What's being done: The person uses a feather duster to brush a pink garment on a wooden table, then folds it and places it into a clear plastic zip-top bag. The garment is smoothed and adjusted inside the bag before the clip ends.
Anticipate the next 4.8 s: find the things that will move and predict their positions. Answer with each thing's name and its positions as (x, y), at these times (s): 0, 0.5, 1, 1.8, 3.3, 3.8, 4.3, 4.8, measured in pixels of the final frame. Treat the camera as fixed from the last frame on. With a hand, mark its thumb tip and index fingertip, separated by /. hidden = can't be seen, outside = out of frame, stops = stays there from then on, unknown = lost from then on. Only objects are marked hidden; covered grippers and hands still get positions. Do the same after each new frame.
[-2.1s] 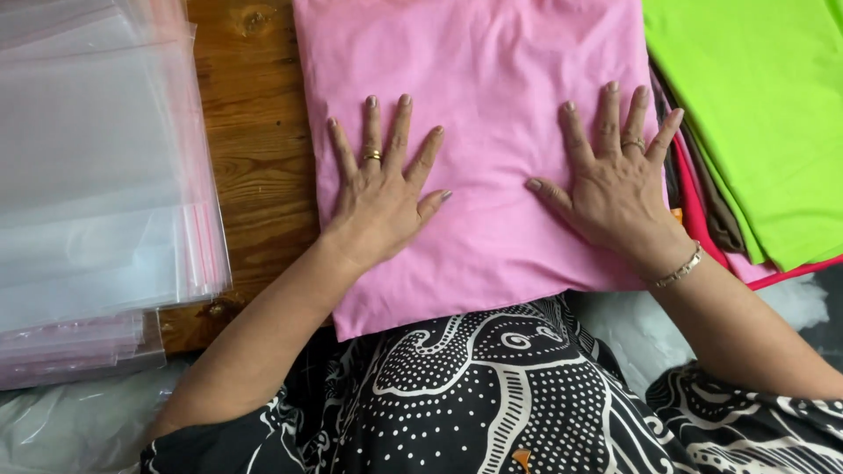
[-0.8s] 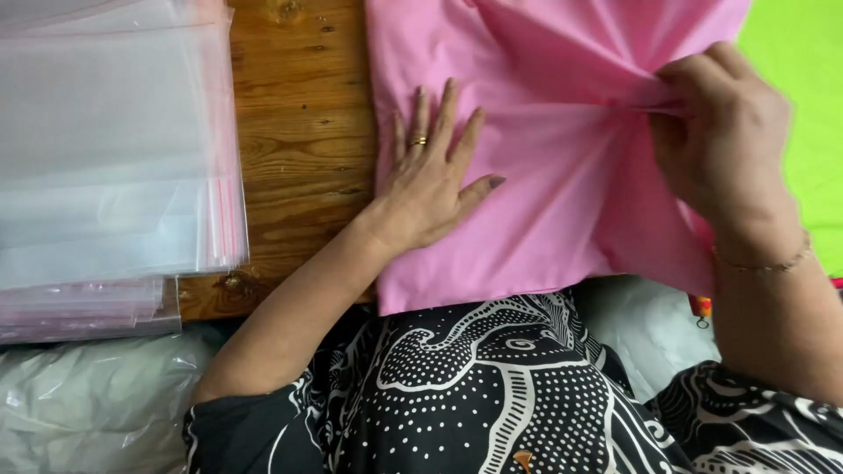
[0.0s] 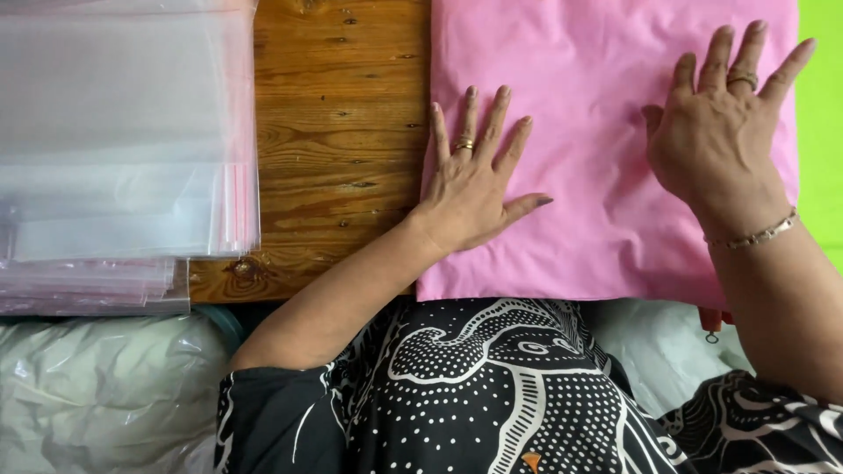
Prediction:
pink fabric cushion: (613, 138) (585, 136) stops
clear plastic zip-top bag: (119, 132) (119, 132) (119, 132) (153, 91) (367, 141) (365, 127) (371, 132) (388, 122)
left hand: (551, 199)/(534, 114) (475, 164)/(464, 161) (205, 103)/(118, 99) (155, 103)/(159, 105) (381, 146)/(379, 154) (445, 112)/(418, 124) (424, 112)/(417, 108) (419, 84)/(432, 70)
right hand: (636, 109)/(668, 52) (593, 145)/(615, 116) (418, 177)/(408, 125) (218, 91)/(238, 36) (445, 47)/(418, 26) (425, 97)/(436, 104) (480, 74)/(452, 64) (578, 47)/outside

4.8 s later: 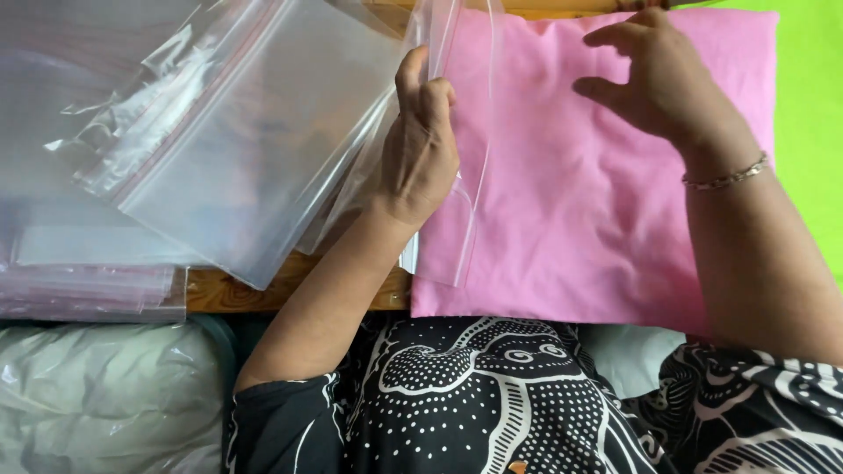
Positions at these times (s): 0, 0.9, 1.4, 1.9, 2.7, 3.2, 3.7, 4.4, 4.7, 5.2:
pink fabric cushion: (593, 169) (611, 173) (614, 180) (624, 182) (643, 188) (620, 179) (615, 194) (604, 168) (602, 161) (601, 153)
clear plastic zip-top bag: (395, 145) (402, 148) (403, 157) (437, 172) (433, 153) (434, 144) (407, 167) (436, 152) (451, 134) (464, 128)
left hand: (432, 113)/(445, 102) (478, 147)/(464, 119) (477, 123)/(466, 111) (464, 156)/(513, 90) (514, 130)/(537, 118) (496, 164)/(508, 118) (485, 96)/(463, 42) (516, 169)/(522, 148) (539, 195)/(550, 181) (566, 166)/(560, 85)
right hand: (576, 89)/(587, 44) (580, 167)/(586, 107) (563, 250)/(571, 150) unknown

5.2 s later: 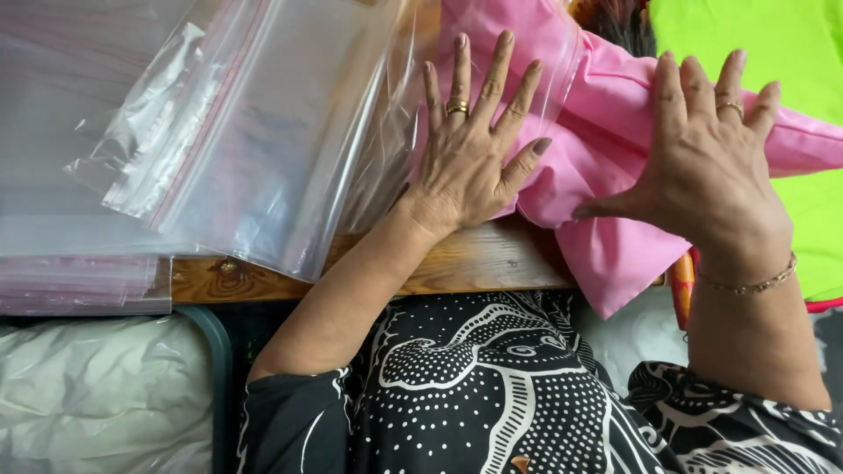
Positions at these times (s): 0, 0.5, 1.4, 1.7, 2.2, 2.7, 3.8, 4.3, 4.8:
pink fabric cushion: (586, 132) (537, 135) (577, 129) (556, 116) (538, 136) (517, 129) (475, 118) (565, 86) (621, 85)
clear plastic zip-top bag: (441, 105) (438, 107) (460, 117) (446, 109) (416, 101) (394, 96) (431, 118) (502, 87) (566, 85)
left hand: (550, 144)/(542, 60) (591, 155)/(573, 68) (484, 108)/(450, 86) (527, 120)/(482, 56) (521, 118)/(504, 72) (490, 81)/(485, 72) (572, 154)/(590, 108) (527, 112)/(491, 46) (526, 144)/(444, 42)
right hand: (567, 214)/(656, 59) (550, 135)/(558, 108) (610, 108)/(590, 87) (594, 98)/(597, 72) (565, 236)/(617, 88) (555, 203)/(574, 112) (557, 135)/(549, 40) (692, 69)/(678, 47) unknown

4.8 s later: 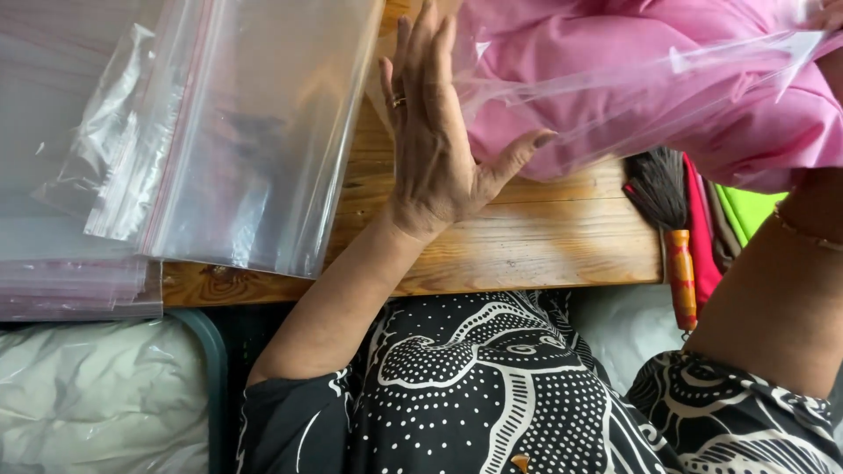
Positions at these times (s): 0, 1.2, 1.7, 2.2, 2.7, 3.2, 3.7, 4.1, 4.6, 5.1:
pink fabric cushion: (639, 79) (483, 101) (504, 134) (460, 130) (464, 115) (506, 94) (561, 89) (574, 83) (459, 97) (465, 102)
clear plastic zip-top bag: (580, 79) (358, 87) (353, 111) (343, 96) (389, 97) (422, 92) (489, 74) (495, 74) (433, 96) (438, 107)
left hand: (536, 140)/(451, 31) (496, 93)/(458, 40) (542, 85)/outside (515, 70)/(512, 91) (571, 115)/(562, 109) (498, 166)/(443, 135) (421, 184)/(413, 154) (443, 191)/(443, 182) (548, 222)/(545, 195) (528, 96)/(502, 14)

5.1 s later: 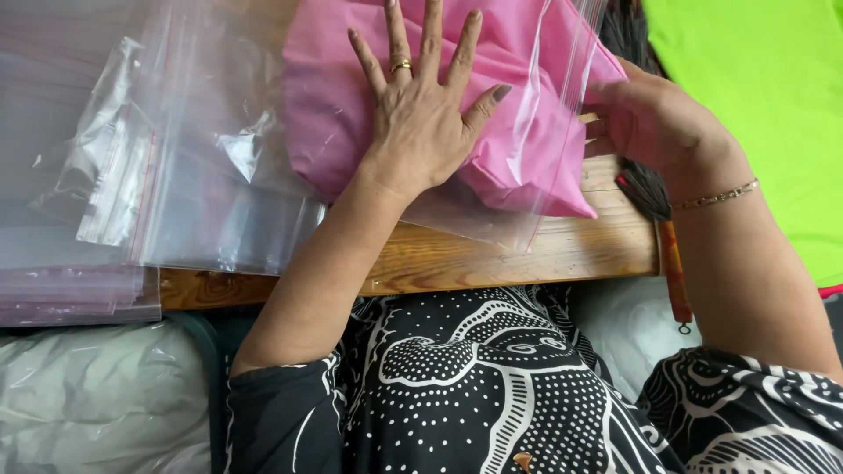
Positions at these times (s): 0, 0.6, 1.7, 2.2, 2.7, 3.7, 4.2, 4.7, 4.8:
pink fabric cushion: (448, 99) (382, 94) (416, 105) (450, 88) (463, 76) (484, 100) (501, 87) (498, 97) (468, 93)
clear plastic zip-top bag: (421, 105) (382, 94) (423, 104) (457, 88) (476, 75) (491, 99) (508, 87) (505, 97) (481, 93)
left hand: (507, 90)/(479, 10) (537, 88)/(513, 5) (535, 110)/(479, 18) (554, 132)/(502, 21) (552, 132)/(503, 32) (542, 138)/(485, 57) (518, 111)/(489, 43) (536, 139)/(505, 70) (504, 108)/(450, 54)
right hand: (597, 96)/(567, 60) (573, 7)/(498, 21) (591, 71)/(580, 87) (581, 53)/(587, 79) (609, 23)/(617, 60) (601, 112)/(591, 114) (582, 82)/(580, 89) (559, 129)/(553, 138) (566, 111)/(561, 101)

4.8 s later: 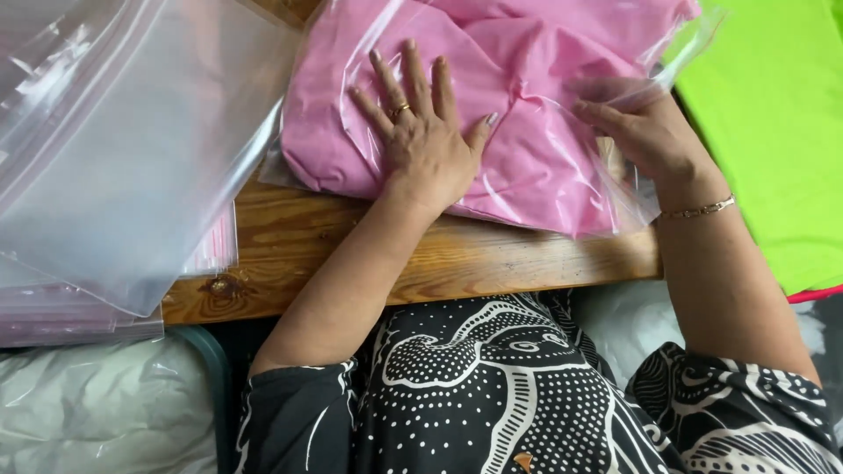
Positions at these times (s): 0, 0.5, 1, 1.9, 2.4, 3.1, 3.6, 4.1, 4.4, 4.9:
pink fabric cushion: (474, 99) (494, 101) (456, 104) (441, 147) (441, 141) (439, 142) (406, 120) (407, 113) (403, 114) (400, 121)
clear plastic zip-top bag: (487, 99) (500, 101) (476, 104) (454, 148) (454, 141) (465, 142) (426, 119) (422, 114) (413, 115) (410, 122)
left hand: (513, 116)/(455, 60) (533, 156)/(488, 100) (492, 119)/(444, 51) (515, 102)/(493, 38) (523, 109)/(494, 35) (356, 63)/(376, 54) (357, 95)/(315, 12) (438, 19)/outside (438, 44)/outside (435, 44)/outside
right hand: (571, 117)/(566, 107) (558, 131)/(539, 119) (657, 90)/(636, 53) (585, 118)/(592, 123) (582, 137)/(575, 123) (635, 88)/(622, 87) (591, 115)/(618, 138) (444, 139)/(476, 36) (425, 167)/(461, 75) (424, 161)/(455, 78)

